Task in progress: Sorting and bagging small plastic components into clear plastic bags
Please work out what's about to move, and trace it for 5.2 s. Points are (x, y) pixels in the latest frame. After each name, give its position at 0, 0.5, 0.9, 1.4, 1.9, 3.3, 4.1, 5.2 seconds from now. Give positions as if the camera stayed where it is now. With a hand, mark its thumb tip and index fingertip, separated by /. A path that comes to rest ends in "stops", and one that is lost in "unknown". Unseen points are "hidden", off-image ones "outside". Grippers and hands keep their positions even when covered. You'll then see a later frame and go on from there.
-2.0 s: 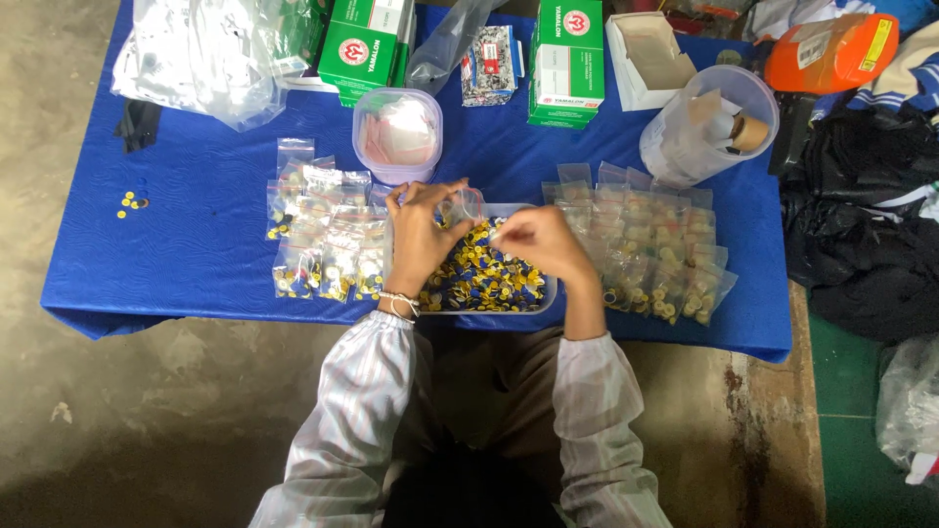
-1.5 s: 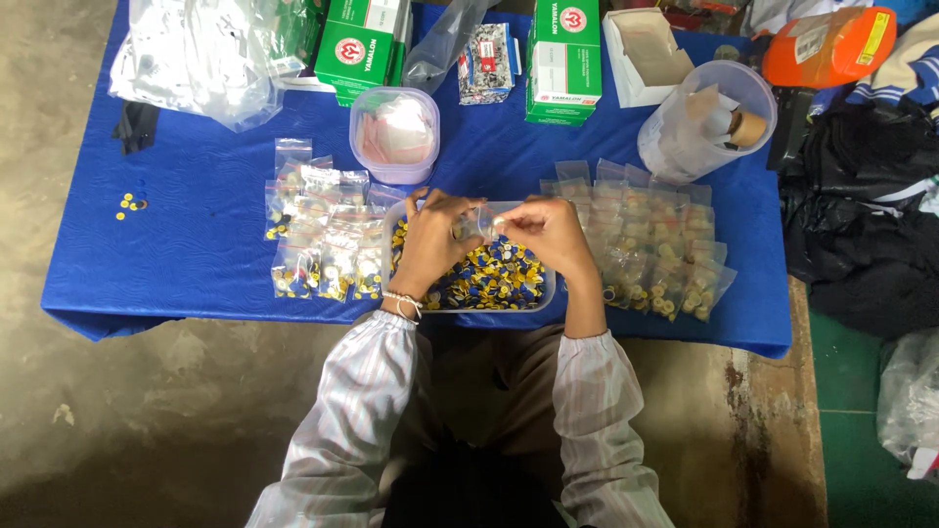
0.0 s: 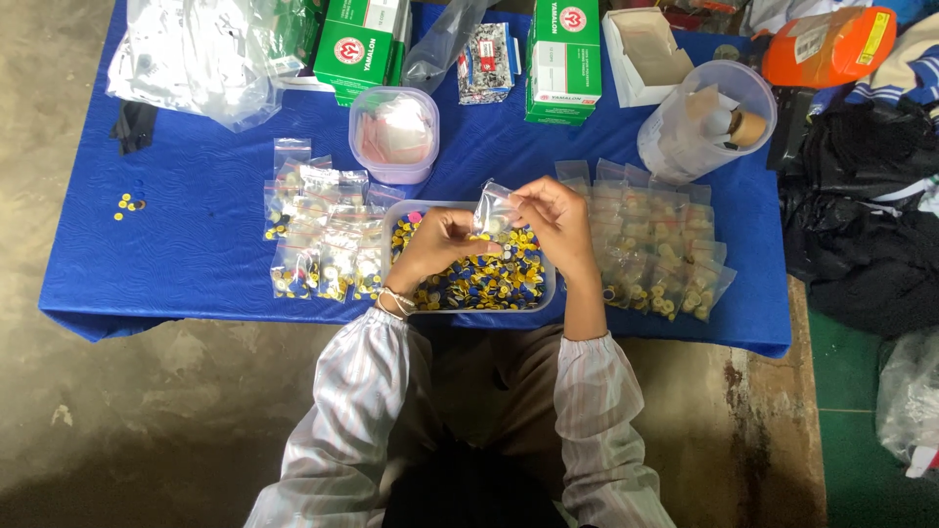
small clear zip bag: (496, 210) (495, 204) (496, 205) (497, 207) (488, 220) (490, 224) (405, 220) (288, 222)
left hand: (505, 246)/(500, 239) (482, 210)/(491, 223) (507, 233)/(504, 225) (506, 235)/(505, 228) (479, 213)/(485, 211) (480, 216)/(482, 212) (377, 218)/(390, 212) (270, 189)/(251, 168)
right hand: (516, 203)/(512, 197) (523, 196)/(518, 192) (519, 195)/(516, 191) (521, 196)/(515, 192) (500, 212)/(497, 194) (498, 216)/(494, 219) (518, 192)/(509, 187) (522, 186)/(516, 178)

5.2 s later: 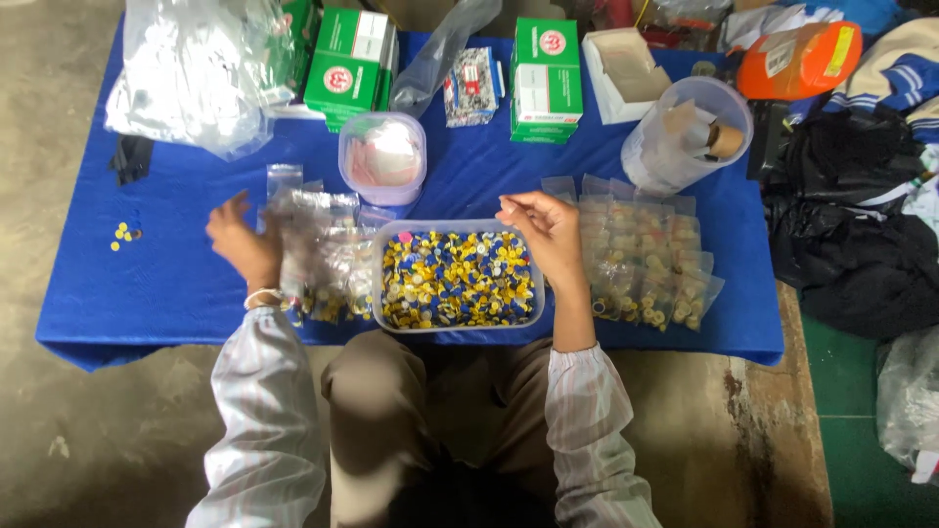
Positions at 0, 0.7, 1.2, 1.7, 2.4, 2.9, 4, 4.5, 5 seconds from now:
small clear zip bag: hidden hidden (365, 135) (470, 204) (439, 216) (451, 208) (475, 230) (459, 234) (420, 216)
left hand: (265, 215)/(246, 196) (404, 167)/(390, 171) (374, 140)/(373, 141) (452, 208)/(463, 199) (465, 239)/(461, 232) (468, 233)/(464, 231) (481, 243)/(481, 212) (475, 235)/(470, 217) (436, 219)/(423, 193)
right hand: (505, 206)/(499, 198) (509, 203)/(505, 196) (527, 197)/(522, 192) (487, 212)/(486, 207) (461, 233)/(458, 226) (475, 227)/(463, 225) (489, 227)/(490, 214) (470, 237)/(467, 219) (464, 284)/(464, 289)

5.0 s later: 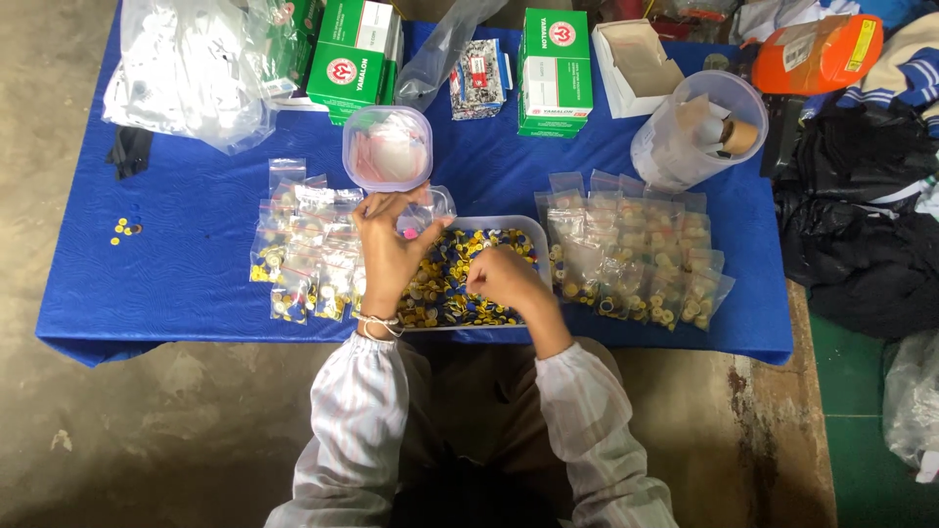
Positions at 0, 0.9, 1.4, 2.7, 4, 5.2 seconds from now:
small clear zip bag: (425, 216) (433, 217) (445, 228) (466, 236) (479, 236) (455, 221)
left hand: (442, 219)/(429, 191) (453, 228)/(437, 195) (454, 239)/(449, 213) (480, 252)/(472, 220) (478, 252)/(479, 224) (463, 233)/(460, 206)
right hand: (469, 284)/(469, 289) (450, 300)/(461, 299) (500, 251)/(497, 234) (491, 235)/(488, 219) (506, 230)/(490, 217) (499, 270)/(498, 268)

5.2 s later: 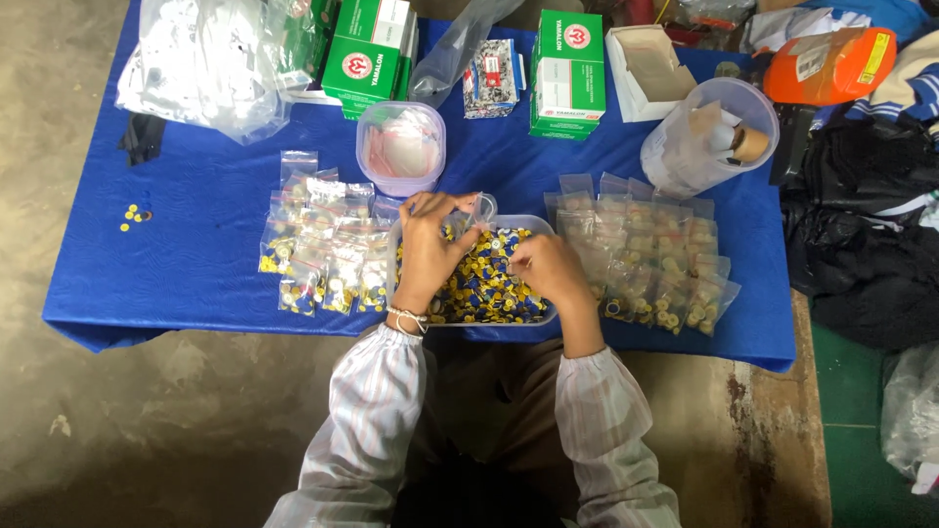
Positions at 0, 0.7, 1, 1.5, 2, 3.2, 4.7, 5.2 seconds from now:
small clear zip bag: (469, 217) (464, 215) (464, 210) (475, 224) (486, 232) (483, 230) (471, 208) (472, 221)
left hand: (476, 230)/(475, 202) (478, 236)/(470, 189) (471, 222)/(463, 176) (479, 243)/(483, 208) (494, 248)/(492, 210) (491, 246)/(490, 205) (483, 225)/(470, 176) (481, 235)/(477, 193)
right hand: (509, 268)/(508, 266) (478, 290)/(487, 290) (482, 280)/(485, 278) (512, 226)/(515, 209) (505, 221)/(508, 204) (504, 232)/(500, 211) (464, 285)/(465, 286) (518, 233)/(515, 217)

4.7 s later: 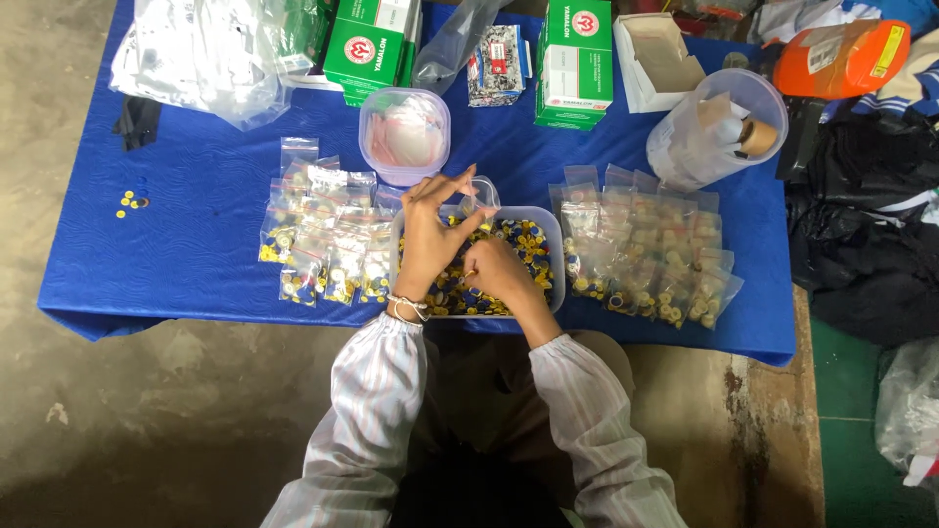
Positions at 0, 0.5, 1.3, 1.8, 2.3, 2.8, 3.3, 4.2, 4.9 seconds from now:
small clear zip bag: (477, 198) (477, 211) (494, 224) (493, 225) (495, 222) (500, 211) (517, 205) (518, 218) (489, 218)
left hand: (489, 215)/(476, 165) (486, 226)/(483, 183) (498, 240)/(502, 201) (499, 241)/(501, 200) (500, 239)/(501, 201) (517, 233)/(510, 194) (508, 234)/(502, 227) (525, 248)/(527, 234) (511, 233)/(494, 180)
right hand: (466, 276)/(467, 277) (524, 224)/(521, 208) (518, 222)/(514, 206) (510, 218)/(508, 204) (511, 212)/(507, 200) (520, 213)/(515, 211) (542, 199)/(543, 204) (534, 201)/(529, 206) (511, 213)/(501, 218)

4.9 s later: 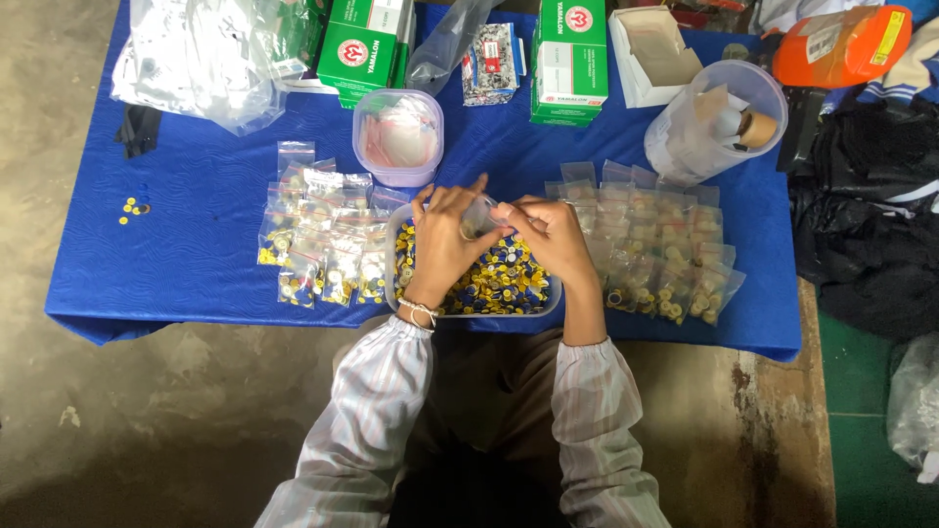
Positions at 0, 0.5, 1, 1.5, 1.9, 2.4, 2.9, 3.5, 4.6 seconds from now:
small clear zip bag: (481, 217) (478, 202) (458, 190) (459, 192) (463, 208) (480, 220) (483, 220) (482, 220) (507, 204)
left hand: (504, 231)/(486, 178) (486, 212)/(477, 190) (469, 202)/(455, 183) (473, 205)/(457, 184) (474, 214)/(465, 196) (485, 232)/(483, 209) (486, 233)/(484, 209) (487, 233)/(486, 211) (503, 232)/(503, 224)
right hand: (503, 211)/(493, 216) (512, 205)/(495, 191) (478, 255)/(483, 258) (469, 262)/(483, 271) (504, 219)/(501, 213) (504, 217)/(499, 203) (503, 212)/(500, 200) (502, 212)/(502, 200) (522, 200)/(515, 198)

